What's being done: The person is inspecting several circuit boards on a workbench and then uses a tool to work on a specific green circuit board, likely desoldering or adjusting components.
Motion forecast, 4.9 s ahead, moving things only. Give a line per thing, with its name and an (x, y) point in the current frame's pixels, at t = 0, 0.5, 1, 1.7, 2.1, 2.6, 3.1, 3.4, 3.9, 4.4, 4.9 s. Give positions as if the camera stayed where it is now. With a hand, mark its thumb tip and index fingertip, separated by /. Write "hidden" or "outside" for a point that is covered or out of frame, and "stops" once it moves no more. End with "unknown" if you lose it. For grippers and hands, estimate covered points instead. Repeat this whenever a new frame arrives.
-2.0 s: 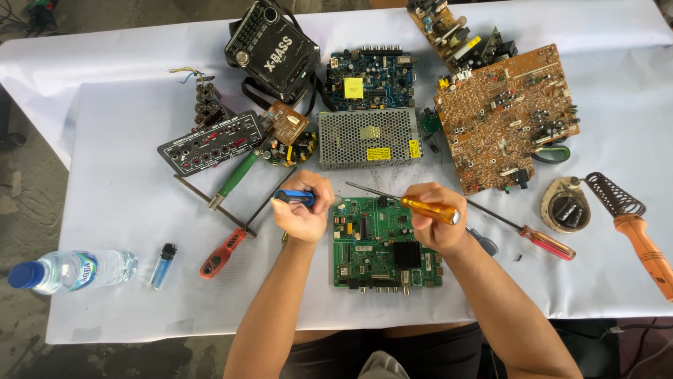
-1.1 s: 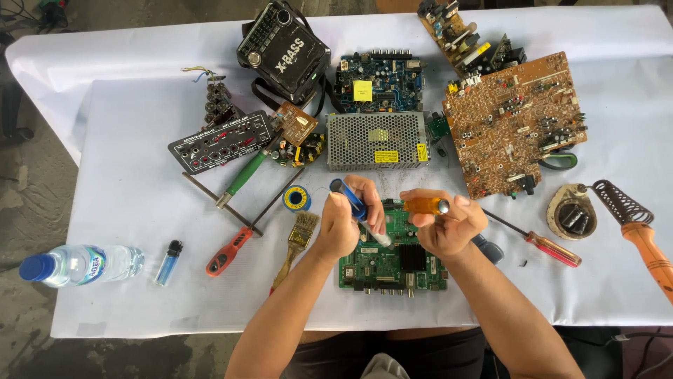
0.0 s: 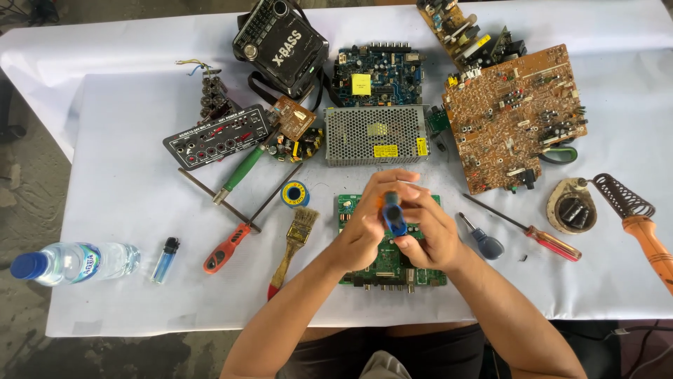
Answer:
amber-handled screwdriver: (358, 194) (310, 167) (308, 180) (322, 171) (326, 167) (316, 170) (332, 170) (326, 168) (336, 175) (343, 172) (344, 173)
blue desoldering pump: (394, 218) (460, 196) (439, 198) (437, 195) (428, 197) (429, 195) (428, 194) (423, 189) (436, 184) (435, 195) (431, 198)
left hand: (367, 225)/(417, 195) (290, 169)/(317, 156) (293, 173)/(319, 170) (310, 172)/(336, 156) (320, 171)/(336, 148) (312, 175)/(320, 146) (324, 173)/(335, 140) (344, 169)/(317, 147) (350, 172)/(337, 162) (342, 177)/(344, 160) (345, 178)/(347, 161)
right hand: (397, 239)/(391, 218) (526, 210)/(449, 213) (492, 194)/(439, 211) (480, 194)/(434, 210) (467, 196)/(422, 210) (472, 196)/(424, 210) (475, 193)/(420, 207) (464, 191)/(405, 192) (488, 180)/(431, 193) (475, 195)/(427, 208) (464, 197)/(432, 191)

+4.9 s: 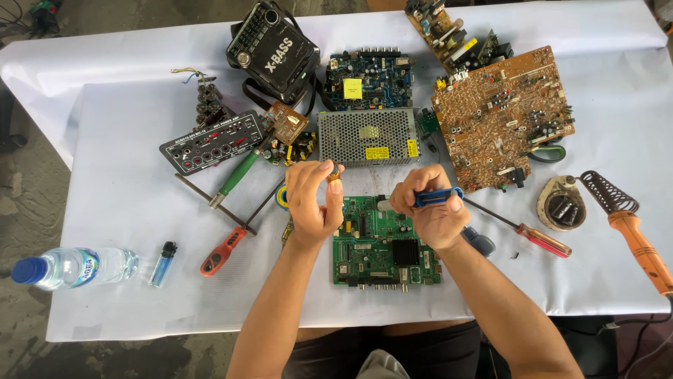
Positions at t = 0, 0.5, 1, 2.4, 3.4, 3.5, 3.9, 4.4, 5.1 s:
amber-handled screwdriver: (333, 177) (334, 177) (335, 178) (322, 171) (319, 169) (324, 181) (325, 182) (317, 170) (316, 178)
left hand: (334, 182)/(335, 165) (335, 181)/(335, 164) (337, 181)/(337, 164) (331, 173)/(321, 163) (331, 173)/(320, 161) (339, 172)/(315, 163) (339, 173)/(320, 166) (332, 171)/(323, 162) (331, 170)/(308, 160)
right hand: (452, 198)/(421, 192) (454, 185)/(411, 204) (459, 193)/(428, 217) (467, 183)/(426, 215) (455, 183)/(422, 215) (453, 184)/(422, 215) (451, 183)/(420, 212) (447, 183)/(418, 212) (453, 181)/(419, 212)

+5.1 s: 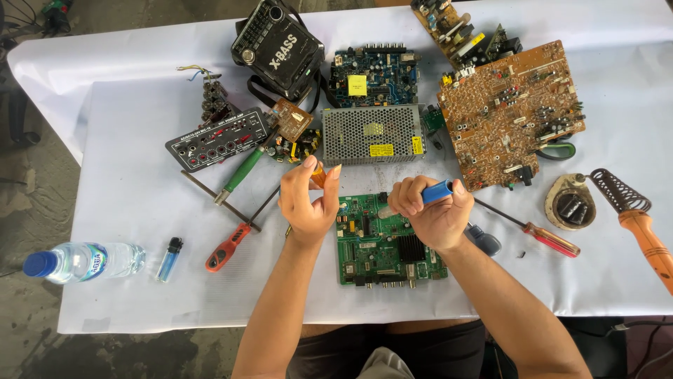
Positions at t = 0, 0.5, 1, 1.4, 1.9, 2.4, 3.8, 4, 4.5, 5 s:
amber-handled screwdriver: (319, 177) (317, 185) (317, 185) (319, 187) (318, 187) (325, 188) (323, 166) (327, 168) stops
blue desoldering pump: (424, 196) (437, 214) (416, 199) (413, 198) (415, 190) (413, 194) (432, 198) (435, 190) (431, 194) (431, 194)
green circuit board with black heatsink: (390, 238) (390, 238) (389, 239) (390, 239) (389, 224) stops
left hand: (334, 169)/(311, 158) (330, 176)/(308, 170) (331, 175)/(311, 170) (331, 177)/(312, 173) (329, 180)/(310, 177) (340, 182)/(315, 180) (328, 167)/(318, 151) (333, 167)/(322, 153) (336, 169)/(330, 154) (327, 174)/(329, 155)
right hand: (458, 181)/(423, 211) (448, 232)/(414, 220) (380, 211)/(385, 192) (384, 205)/(385, 193) (390, 190)/(389, 178) (395, 195)/(391, 180) (432, 205)/(418, 199) (476, 198)/(430, 202) (475, 189)/(432, 201) (481, 185)/(430, 207)

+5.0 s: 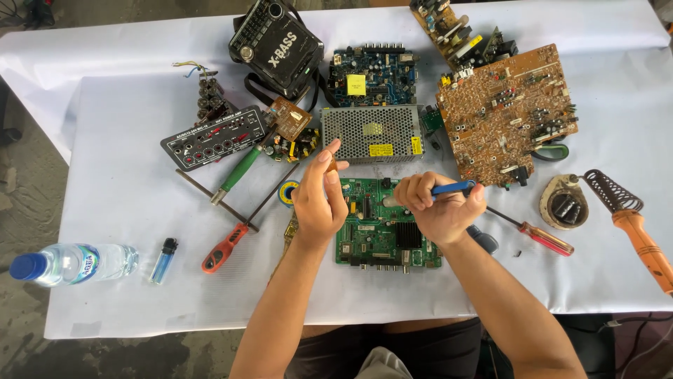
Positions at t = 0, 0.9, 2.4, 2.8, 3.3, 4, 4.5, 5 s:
left hand: (329, 173)/(331, 153) (344, 167)/(333, 153) (335, 163)/(316, 149) (324, 167)/(307, 153) (327, 163)/(310, 147) (331, 165)/(316, 148) (344, 167)/(319, 156) (342, 165)/(319, 149)
right hand: (481, 184)/(430, 206) (456, 189)/(420, 207) (443, 194)/(417, 211) (450, 197)/(413, 213) (450, 200)/(415, 214) (451, 197)/(417, 213) stops

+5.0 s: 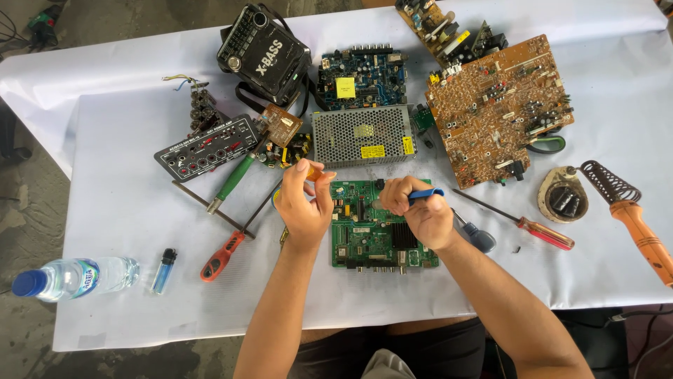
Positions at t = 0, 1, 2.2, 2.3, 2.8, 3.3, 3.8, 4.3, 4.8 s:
amber-handled screwdriver: (314, 175) (314, 192) (321, 180) (325, 188) (327, 201) (326, 199) (326, 200) (331, 205) (333, 206)
blue desoldering pump: (413, 196) (409, 197) (411, 195) (412, 194) (412, 197) (412, 197) (424, 182) (422, 186) (423, 190)
left hand: (328, 171)/(303, 157) (323, 193)/(300, 182) (327, 186)/(321, 168) (332, 184)/(324, 173) (339, 190)/(324, 181) (341, 194)/(320, 183) (336, 189)/(319, 184) (347, 199)/(335, 193) (351, 200)/(341, 194)
right hand: (435, 194)/(407, 211) (455, 193)/(397, 210) (438, 191)/(403, 208) (437, 190)/(404, 207) (436, 193)/(407, 211) (432, 193)/(405, 211) (468, 170)/(419, 191) (466, 170)/(422, 197) (470, 173)/(424, 201)

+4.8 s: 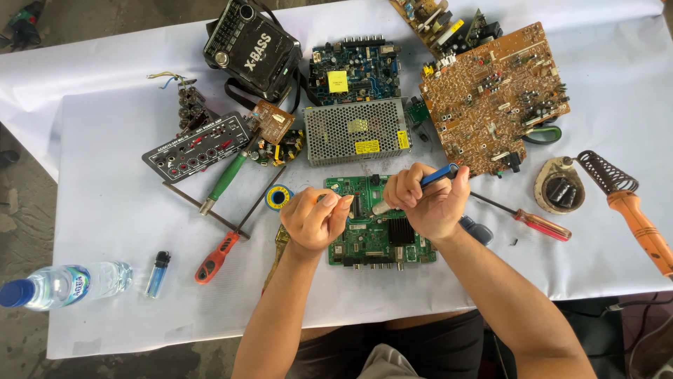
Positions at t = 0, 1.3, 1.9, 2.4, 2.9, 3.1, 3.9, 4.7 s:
amber-handled screwdriver: (328, 205) (323, 190) (322, 191) (324, 196) (325, 191) (322, 193) (313, 191) (312, 189)
blue desoldering pump: (420, 186) (414, 201) (405, 209) (408, 206) (388, 207) (377, 196) (400, 200) (386, 200)
left hand: (346, 199)/(336, 193) (333, 186)/(326, 173) (332, 184)/(326, 171) (332, 194)/(322, 178) (331, 192)/(326, 172) (330, 193)/(324, 173) (315, 204)/(307, 173) (320, 198)/(309, 170)
right hand: (467, 168)/(421, 198) (460, 188)/(414, 216) (440, 204)/(404, 225) (437, 200)/(406, 222) (405, 198)/(379, 222) (389, 187)/(370, 215) (419, 193)/(397, 217) (396, 192)/(380, 183)

